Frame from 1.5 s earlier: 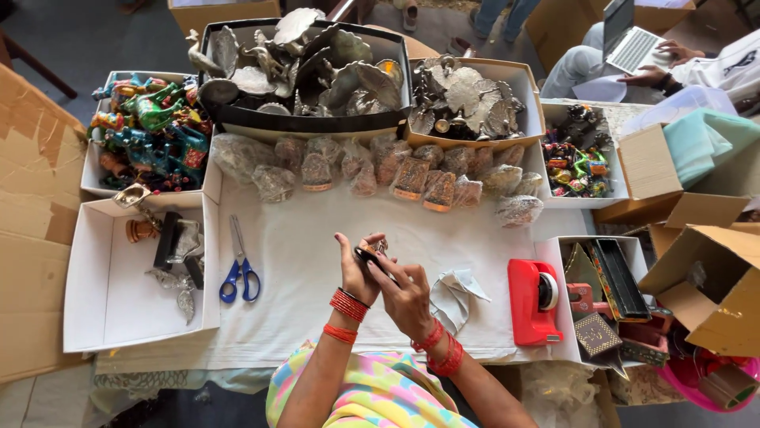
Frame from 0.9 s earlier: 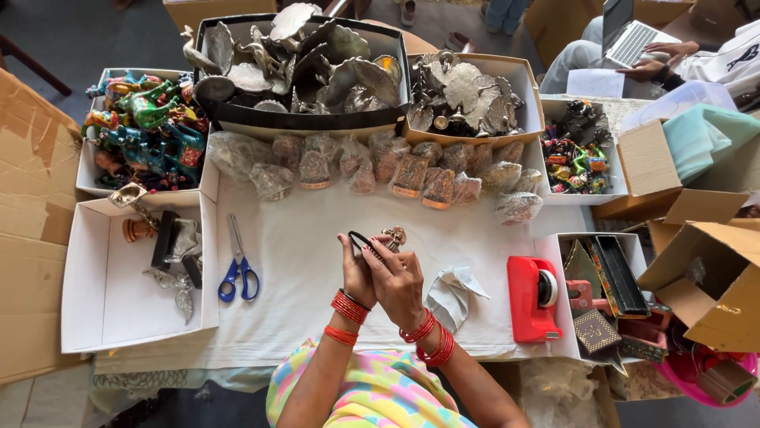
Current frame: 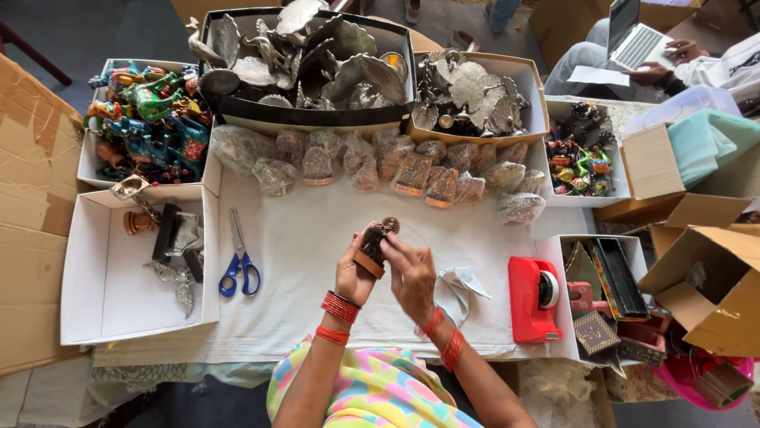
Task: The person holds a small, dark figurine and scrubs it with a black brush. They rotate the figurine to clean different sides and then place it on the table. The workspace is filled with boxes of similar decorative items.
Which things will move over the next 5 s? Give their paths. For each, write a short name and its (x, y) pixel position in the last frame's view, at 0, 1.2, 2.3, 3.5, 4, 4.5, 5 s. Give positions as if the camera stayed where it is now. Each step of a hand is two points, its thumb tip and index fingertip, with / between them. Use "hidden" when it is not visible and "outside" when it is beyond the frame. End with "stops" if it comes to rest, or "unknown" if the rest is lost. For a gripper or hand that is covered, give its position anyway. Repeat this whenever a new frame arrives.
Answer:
black scrubbing brush: (376, 240) (399, 214) (392, 222) (372, 249) (371, 249) (374, 239) (379, 235)
right hand: (390, 259)/(384, 242) (406, 232)/(406, 214) (404, 242)/(401, 227) (385, 267)/(377, 252) (387, 270)/(378, 253) (387, 259)/(381, 243) (392, 253)/(387, 238)

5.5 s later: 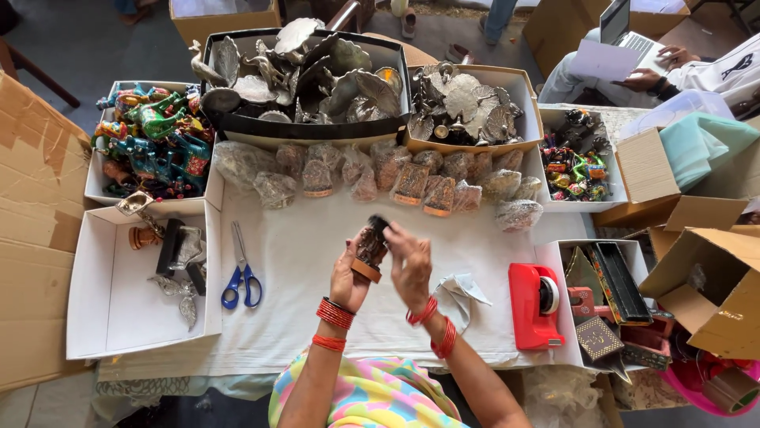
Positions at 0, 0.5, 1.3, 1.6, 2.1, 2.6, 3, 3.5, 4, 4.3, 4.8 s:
black scrubbing brush: (380, 226) (379, 225) (367, 261) (365, 237) (365, 235) (371, 233) (372, 232) (372, 249) (368, 264) (385, 224) (389, 223)
left hand: (349, 242)/(370, 229) (358, 246)/(376, 236) (340, 249)/(360, 238) (348, 246)/(365, 237) (348, 245)/(367, 237) (359, 249)/(378, 241) (354, 246)/(371, 238) (347, 246)/(366, 237) (341, 245)/(364, 235) (359, 250)/(380, 242) (358, 248)/(380, 240)
right hand: (393, 245)/(387, 231) (392, 243)/(386, 228) (381, 277)/(375, 264) (380, 258)/(372, 241) (381, 258)/(371, 240) (385, 254)/(377, 237) (389, 252)/(381, 235) (385, 268)/(378, 254) (381, 283)/(374, 268) (397, 243)/(391, 225) (400, 241)/(396, 223)

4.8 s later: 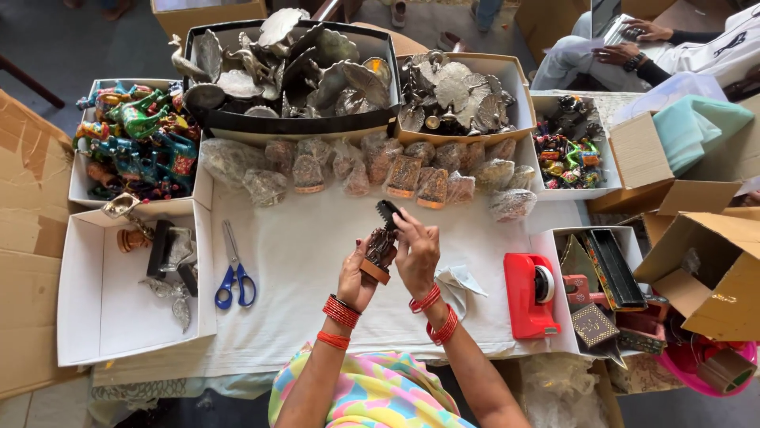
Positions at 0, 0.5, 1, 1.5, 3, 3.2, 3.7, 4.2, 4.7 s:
small dark figurine with copper base: (379, 252) (383, 244) (383, 233) (382, 225) (373, 250) stops
black scrubbing brush: (388, 214) (388, 214) (388, 203) (386, 211) (366, 234) (371, 256) (372, 248) (372, 226) (371, 226)
left hand: (357, 240)/(380, 231) (361, 232)/(381, 226) (365, 216)/(384, 214) (363, 208)/(385, 203) (366, 270)/(355, 243) stops
right hand: (400, 232)/(396, 215) (402, 233)/(397, 219) (400, 223)/(397, 206) (397, 230)/(394, 215) (380, 249)/(371, 227) (387, 280)/(377, 257) (385, 267)/(375, 245) (384, 243)/(378, 222) (383, 242)/(377, 222)

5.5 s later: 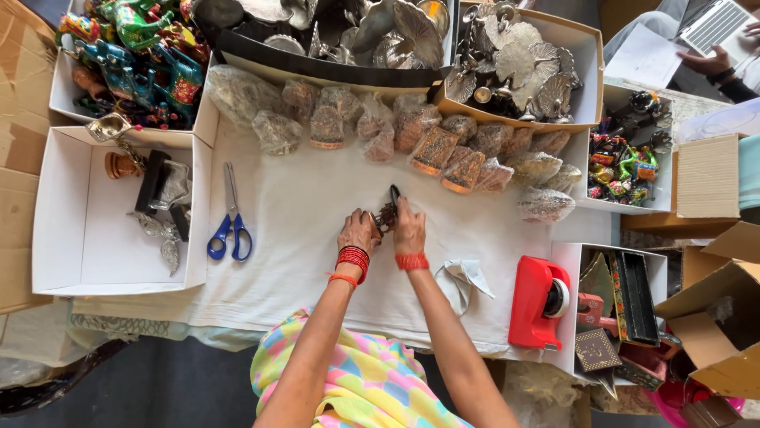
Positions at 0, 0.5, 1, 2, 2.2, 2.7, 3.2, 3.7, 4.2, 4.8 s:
black scrubbing brush: (394, 195) (390, 191) (387, 206) (402, 204) (394, 225) (404, 211) (412, 190) (413, 190) (405, 215) (405, 214)
right hand: (406, 219)/(401, 195) (401, 212)/(396, 189) (400, 225)/(394, 202) (405, 223)/(401, 199) (393, 243)/(389, 223) (401, 232)/(402, 210) (412, 212)/(411, 189) (411, 209)/(412, 188) (402, 234)/(401, 212) (406, 240)/(401, 212)

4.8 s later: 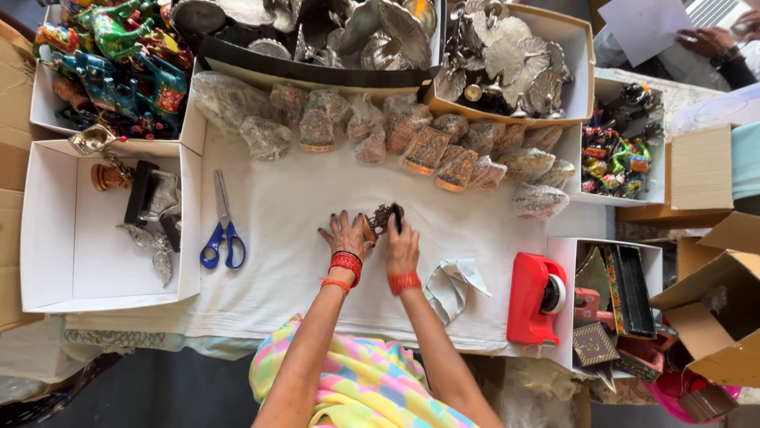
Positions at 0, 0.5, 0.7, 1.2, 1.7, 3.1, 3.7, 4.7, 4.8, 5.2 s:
black scrubbing brush: (397, 216) (398, 228) (401, 202) (400, 224) (404, 221) (395, 233) (396, 242) (393, 231) (401, 250) (385, 213)
left hand: (371, 246)/(359, 216) (370, 245)/(359, 215) (370, 246)/(361, 216) (371, 247)/(361, 216) (372, 246)/(362, 214) (363, 223)/(373, 209) (368, 223)/(373, 212) (357, 235)/(371, 211) (363, 226)/(372, 210) (356, 239)/(371, 208)
right hand: (398, 242)/(392, 214) (403, 255)/(394, 226) (406, 224)/(400, 199) (408, 251)/(395, 224) (411, 239)/(399, 219) (403, 252)/(392, 232) (401, 263)/(390, 244) (400, 249)/(388, 228) (407, 267)/(396, 247) (390, 235)/(382, 213)

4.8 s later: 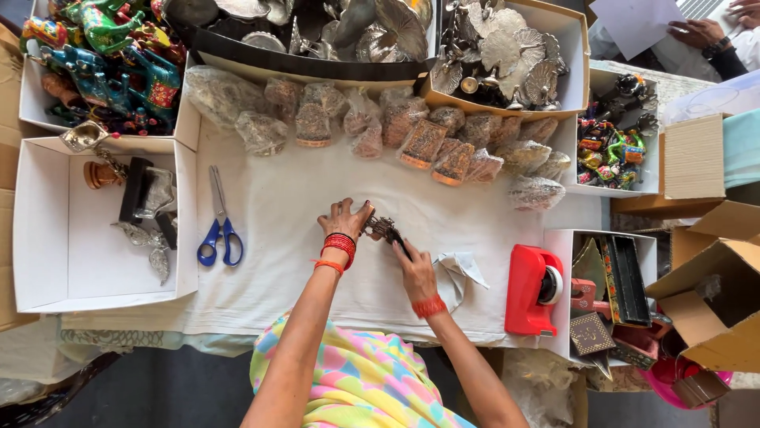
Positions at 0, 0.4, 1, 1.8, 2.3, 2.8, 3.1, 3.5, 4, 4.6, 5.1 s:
black scrubbing brush: (398, 241) (380, 204) (384, 200) (389, 214) (390, 199) (396, 219) (395, 213) (394, 212) (398, 242) (396, 238) (382, 209)
left hand: (359, 218)/(368, 202) (352, 231)/(366, 200) (352, 232)/(368, 200) (354, 234)/(367, 202) (356, 229)/(367, 201) (355, 229)/(370, 203) (357, 229)/(368, 202) (354, 225)/(368, 201) (354, 225)/(370, 201) (358, 217)/(369, 200) (354, 227)/(367, 197)
right hand: (404, 258)/(392, 239) (386, 226)/(378, 204) (393, 222)/(381, 200) (397, 233)/(385, 211) (398, 222)/(387, 200) (401, 238)/(392, 217) (400, 230)/(391, 211) (402, 231)/(391, 210) (402, 263)/(393, 243) (401, 259)/(389, 237) (388, 228)/(380, 207)

